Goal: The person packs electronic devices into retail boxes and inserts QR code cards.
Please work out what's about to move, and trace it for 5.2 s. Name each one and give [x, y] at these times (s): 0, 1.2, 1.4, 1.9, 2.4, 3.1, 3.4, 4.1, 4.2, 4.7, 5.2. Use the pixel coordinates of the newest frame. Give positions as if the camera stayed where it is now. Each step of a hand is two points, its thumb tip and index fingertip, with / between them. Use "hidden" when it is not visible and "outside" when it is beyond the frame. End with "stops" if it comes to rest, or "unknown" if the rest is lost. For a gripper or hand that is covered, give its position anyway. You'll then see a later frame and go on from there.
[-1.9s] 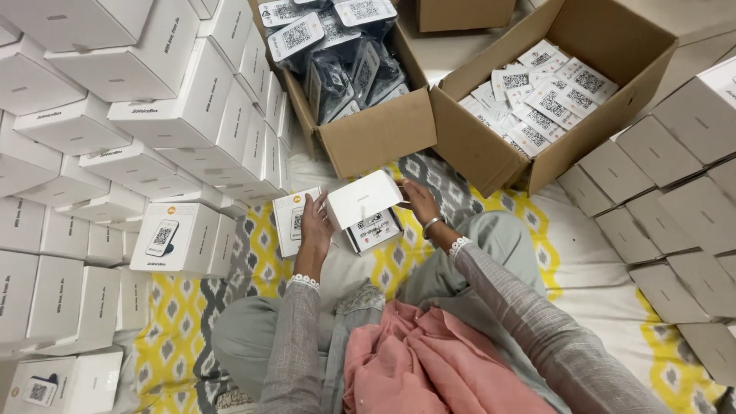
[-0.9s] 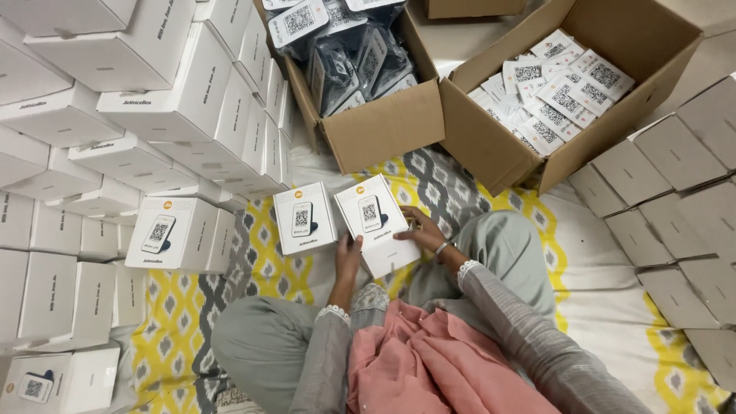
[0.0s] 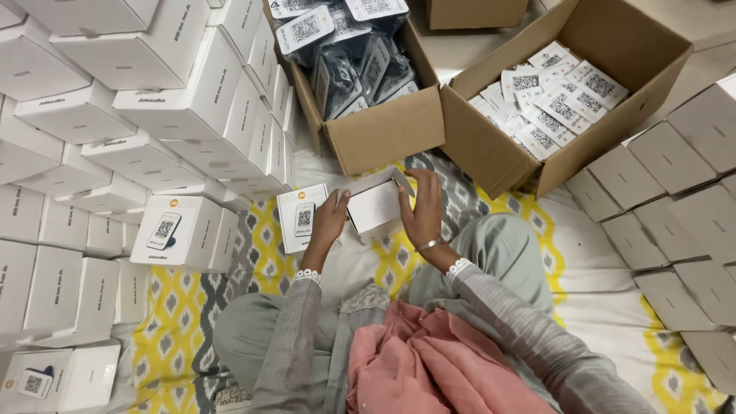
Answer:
white JioVoiceBox retail box: [375, 206] [371, 196] [370, 203] [374, 202] [376, 206] [483, 147] outside outside outside outside outside
left hand: [350, 192]/[347, 192] [342, 179]/[344, 184] [332, 184]/[347, 179] [328, 189]/[338, 184] [361, 221]/[341, 199] [426, 154]/[415, 144] [628, 11]/[600, 19] outside outside outside [556, 57]/[565, 61]
right hand: [398, 191]/[404, 179] [370, 203]/[362, 190] [386, 211]/[375, 193] [412, 180]/[400, 179] [389, 191]/[402, 174] [462, 198]/[493, 148] [639, 83]/[731, 25] outside outside outside [596, 82]/[620, 52]

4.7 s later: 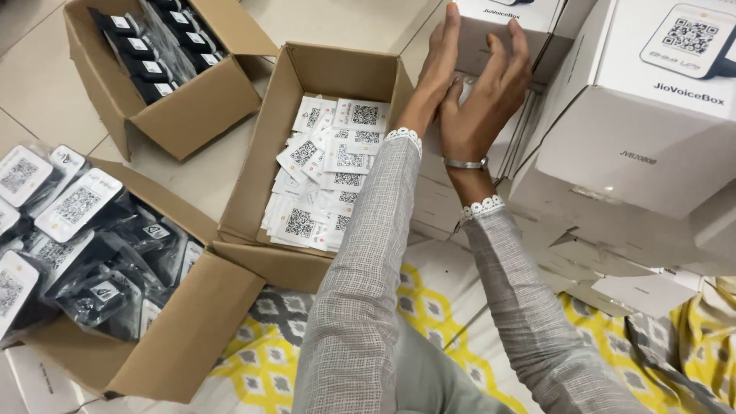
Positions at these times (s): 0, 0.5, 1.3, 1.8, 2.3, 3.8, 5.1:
white JioVoiceBox retail box: [497, 21] [460, 127] hidden hidden hidden hidden hidden
white JioVoiceBox retail box: outside outside outside [231, 410] [258, 402] [258, 381] outside
left hand: [450, 12]/[450, 11] [271, 209]/[291, 192] outside outside/[267, 407] outside/[242, 413] outside outside
right hand: [460, 77]/[491, 39] [306, 244]/[295, 222] [244, 412]/[266, 387] [259, 397]/[275, 378] [281, 374]/[287, 351] [299, 389]/[286, 382] outside

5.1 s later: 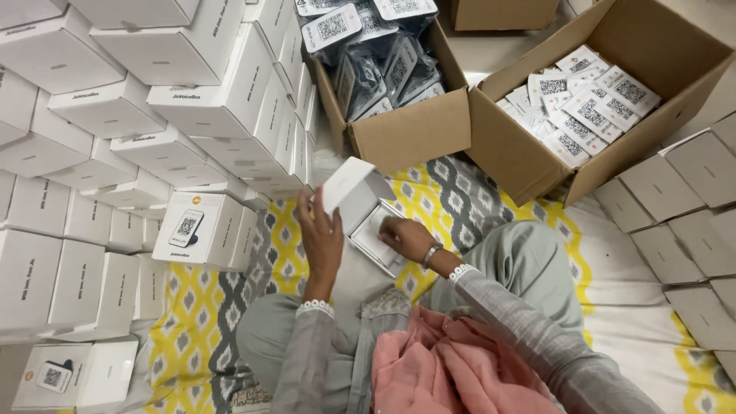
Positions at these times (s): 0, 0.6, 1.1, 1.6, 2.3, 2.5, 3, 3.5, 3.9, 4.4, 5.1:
white JioVoiceBox retail box: [370, 225] [370, 224] [372, 213] [391, 213] stops
plastic-wrapped QR speaker device: [358, 80] [358, 80] [358, 80] [355, 76] [359, 94] [357, 89] [422, 149] [409, 225] [399, 228] [399, 233] [402, 233]
left hand: [337, 219]/[324, 185] [392, 235]/[386, 207] [385, 232]/[389, 216] [346, 87]/[351, 90] [354, 101]/[374, 108] [371, 90]/[371, 89] [410, 177]/[404, 165] [401, 247]/[408, 248] [404, 254]/[405, 246] [401, 266]/[381, 247] [398, 267]/[384, 220]
right hand: [380, 239]/[382, 233] [396, 260]/[393, 251] [398, 233]/[394, 226] [405, 128]/[393, 109] [411, 147]/[403, 133] [411, 143]/[400, 125] [457, 128]/[445, 115] [426, 235]/[415, 197] [427, 243]/[407, 209] [426, 228]/[409, 218] [424, 233]/[404, 222]

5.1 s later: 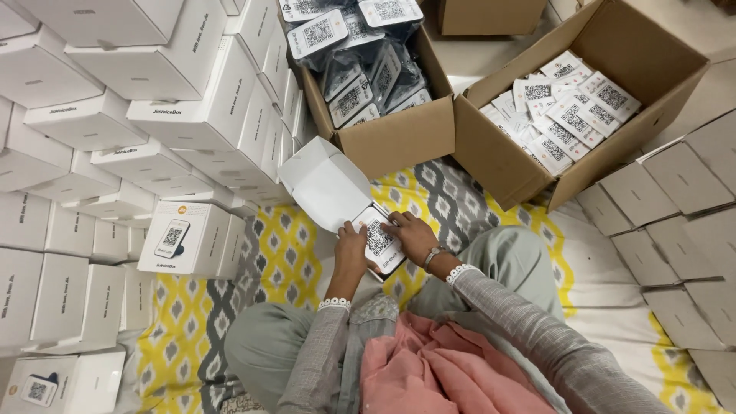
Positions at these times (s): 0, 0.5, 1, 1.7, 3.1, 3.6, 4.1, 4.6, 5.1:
white JioVoiceBox retail box: [357, 223] [357, 223] [357, 223] [357, 223] [352, 222] [358, 216] [364, 215] [372, 225] [373, 229]
white QR code card: hidden hidden hidden [500, 133] [372, 234] [377, 234] [375, 226] [381, 238] [382, 245]
left hand: [376, 273]/[362, 225] [376, 268]/[359, 225] [439, 180]/[442, 162] [511, 147]/[512, 119] [342, 236]/[339, 232] [315, 206]/[325, 197] [308, 198]/[329, 187] [317, 212]/[334, 207] [331, 215]/[337, 206]
right hand: [402, 238]/[382, 227] [387, 245]/[379, 221] [476, 186]/[470, 168] [485, 139]/[498, 123] [373, 252]/[360, 231] [375, 251]/[361, 232] [370, 242]/[360, 219] [404, 217]/[400, 211] [404, 216]/[399, 209]

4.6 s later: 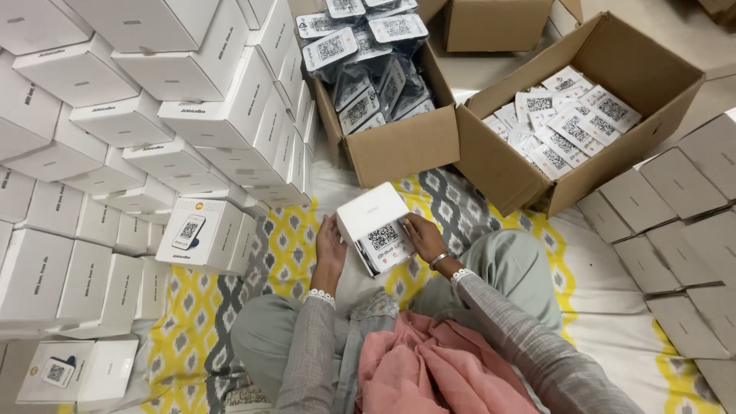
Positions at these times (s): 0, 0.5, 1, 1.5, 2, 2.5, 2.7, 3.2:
white JioVoiceBox retail box: [376, 228] [377, 233] [380, 247] [383, 249] [378, 229] [369, 211] [369, 210] [369, 204]
left hand: [324, 215]/[340, 212] [337, 219]/[343, 211] [353, 245]/[339, 237] [358, 254]/[359, 250] [344, 202]/[362, 206] [336, 181]/[346, 186] [356, 191]/[343, 188] [345, 183]/[338, 186]
right hand: [408, 221]/[403, 216] [408, 222]/[403, 216] [408, 216]/[400, 217] [400, 240]/[401, 235] [385, 196]/[385, 201] [381, 175]/[377, 180] [391, 181]/[394, 170] [367, 219]/[357, 194]

